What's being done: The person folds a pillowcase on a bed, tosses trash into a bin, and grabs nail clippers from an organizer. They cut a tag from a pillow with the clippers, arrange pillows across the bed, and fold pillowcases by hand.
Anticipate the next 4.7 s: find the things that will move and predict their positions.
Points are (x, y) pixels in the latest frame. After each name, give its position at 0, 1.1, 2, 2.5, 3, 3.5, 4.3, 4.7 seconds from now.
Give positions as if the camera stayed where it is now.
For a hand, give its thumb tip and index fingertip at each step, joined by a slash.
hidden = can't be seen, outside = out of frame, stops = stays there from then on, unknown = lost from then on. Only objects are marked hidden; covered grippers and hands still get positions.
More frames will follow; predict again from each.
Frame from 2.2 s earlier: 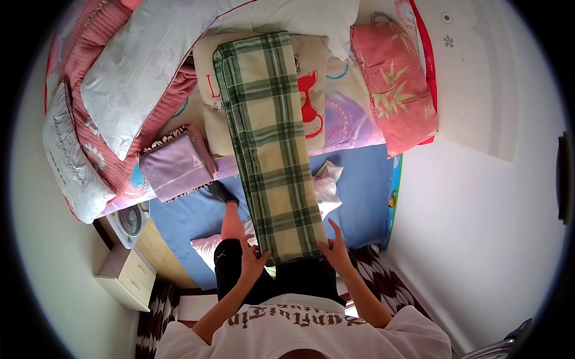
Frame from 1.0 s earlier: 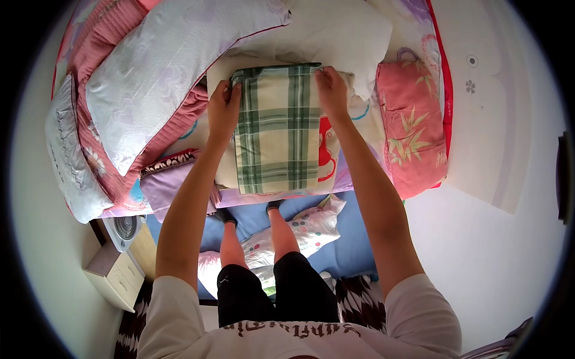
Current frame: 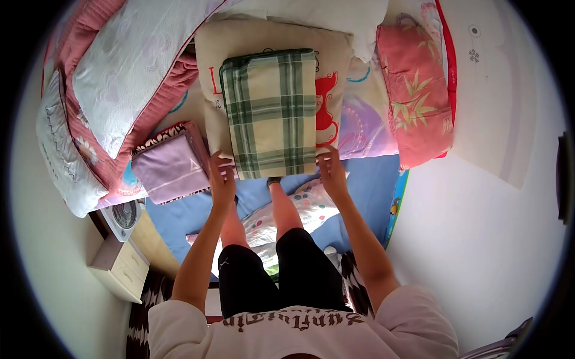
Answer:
green plaid pillowcase: (271, 115) (275, 111) (269, 91) (269, 87) (264, 91) (159, 183) (163, 175) (163, 173)
left hand: (231, 167)/(222, 152) (243, 128)/(243, 109) (242, 104)/(240, 107) (239, 81)/(233, 91) (233, 79)/(231, 89) (129, 179)/(135, 180) (158, 174)/(150, 162) (155, 171)/(147, 154)
right hand: (319, 162)/(326, 143) (303, 124)/(296, 98) (297, 100)/(300, 96) (302, 69)/(306, 72) (293, 65)/(301, 66) (172, 158)/(181, 157) (176, 150)/(184, 153) (177, 148)/(186, 150)

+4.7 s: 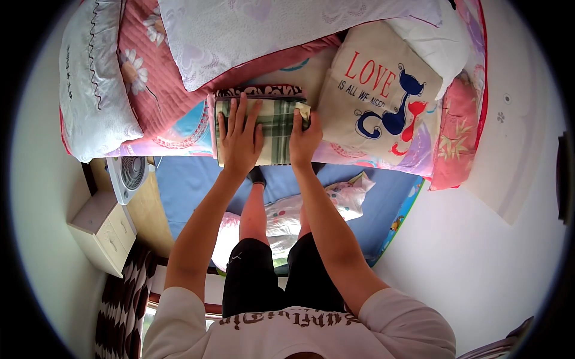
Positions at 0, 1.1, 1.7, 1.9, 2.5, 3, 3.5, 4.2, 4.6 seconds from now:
green plaid pillowcase: (268, 131) (265, 132) (258, 128) (258, 128) (257, 125) (256, 121) (258, 123) (264, 124) (271, 131)
left hand: (257, 125)/(258, 101) (239, 119)/(233, 96) (245, 115)/(233, 93) (245, 116)/(232, 93) (242, 115)/(230, 92) (243, 113)/(230, 90) (241, 114)/(226, 92) (242, 113)/(228, 92) (245, 117)/(235, 94)
right hand: (299, 111)/(302, 117) (304, 115)/(316, 104) (264, 126)/(270, 103) (268, 123)/(279, 99) (268, 122)/(277, 98) (267, 119)/(277, 95) (277, 115)/(290, 95) (287, 108)/(308, 91) (301, 127)/(318, 103)

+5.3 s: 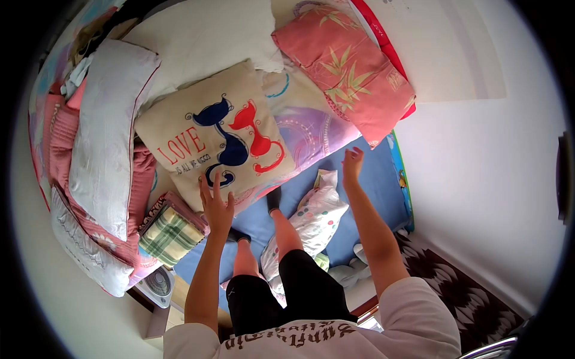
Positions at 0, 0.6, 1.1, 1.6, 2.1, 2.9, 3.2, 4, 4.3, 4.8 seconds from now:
left hand: (229, 193)/(216, 174) (241, 183)/(230, 160) (239, 181)/(228, 159) (237, 183)/(226, 160) (229, 163)/(226, 155) (257, 156)/(254, 135) (260, 152)/(255, 132) (260, 148)/(255, 128) (269, 127)/(270, 106) (275, 98)/(284, 78)
right hand: (346, 150)/(351, 148) (363, 95)/(380, 86) (308, 71)/(311, 57) (314, 79)/(315, 80) (256, 143)/(256, 145) (285, 100)/(276, 106) (293, 77)/(291, 80) (299, 63)/(299, 64) (303, 72)/(302, 74) (293, 83)/(292, 86)

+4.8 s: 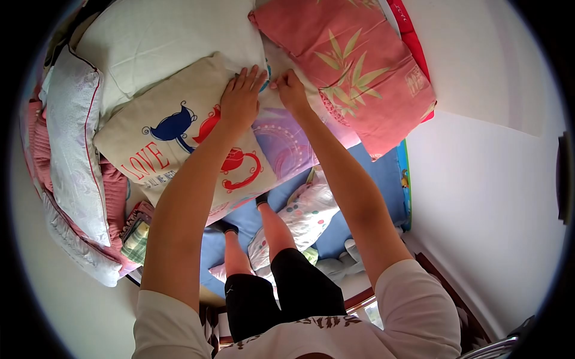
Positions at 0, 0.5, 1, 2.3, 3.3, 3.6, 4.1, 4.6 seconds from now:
left hand: (253, 97)/(265, 71) (254, 99)/(269, 75) (252, 98)/(267, 73) (255, 101)/(267, 75) (253, 100)/(262, 73) (240, 121)/(249, 105) (199, 170)/(178, 160) (193, 188)/(184, 176)
right hand: (278, 77)/(278, 80) (275, 80)/(279, 80) (292, 89)/(299, 88) (270, 92)/(276, 95) (298, 104)/(295, 110) (308, 112)/(292, 112) (259, 139)/(255, 131) (210, 163)/(210, 157)

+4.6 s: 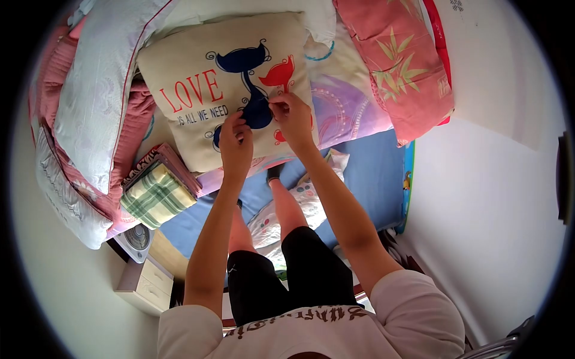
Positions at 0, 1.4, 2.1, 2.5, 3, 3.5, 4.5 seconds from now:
left hand: (246, 127)/(239, 113) outside outside outside outside outside outside
right hand: (273, 105)/(274, 99) outside outside outside outside outside outside

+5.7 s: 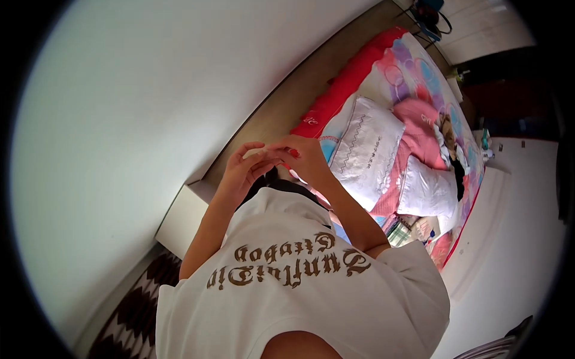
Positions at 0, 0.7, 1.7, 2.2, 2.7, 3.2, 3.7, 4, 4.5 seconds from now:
left hand: (260, 151)/(265, 146) (345, 133)/(348, 134) (352, 252)/(353, 252) (355, 255)/(351, 257) (344, 249)/(339, 250) (336, 241)/(335, 242) (322, 254)/(322, 254) (312, 281)/(313, 280) (319, 305)/(322, 302)
right hand: (274, 154)/(274, 149) (353, 142)/(358, 138) (347, 264)/(350, 263) (344, 272)/(347, 270) (338, 253)/(343, 255) (337, 250)/(341, 252) (320, 261)/(325, 265) (307, 285)/(309, 287) (315, 309)/(315, 309)

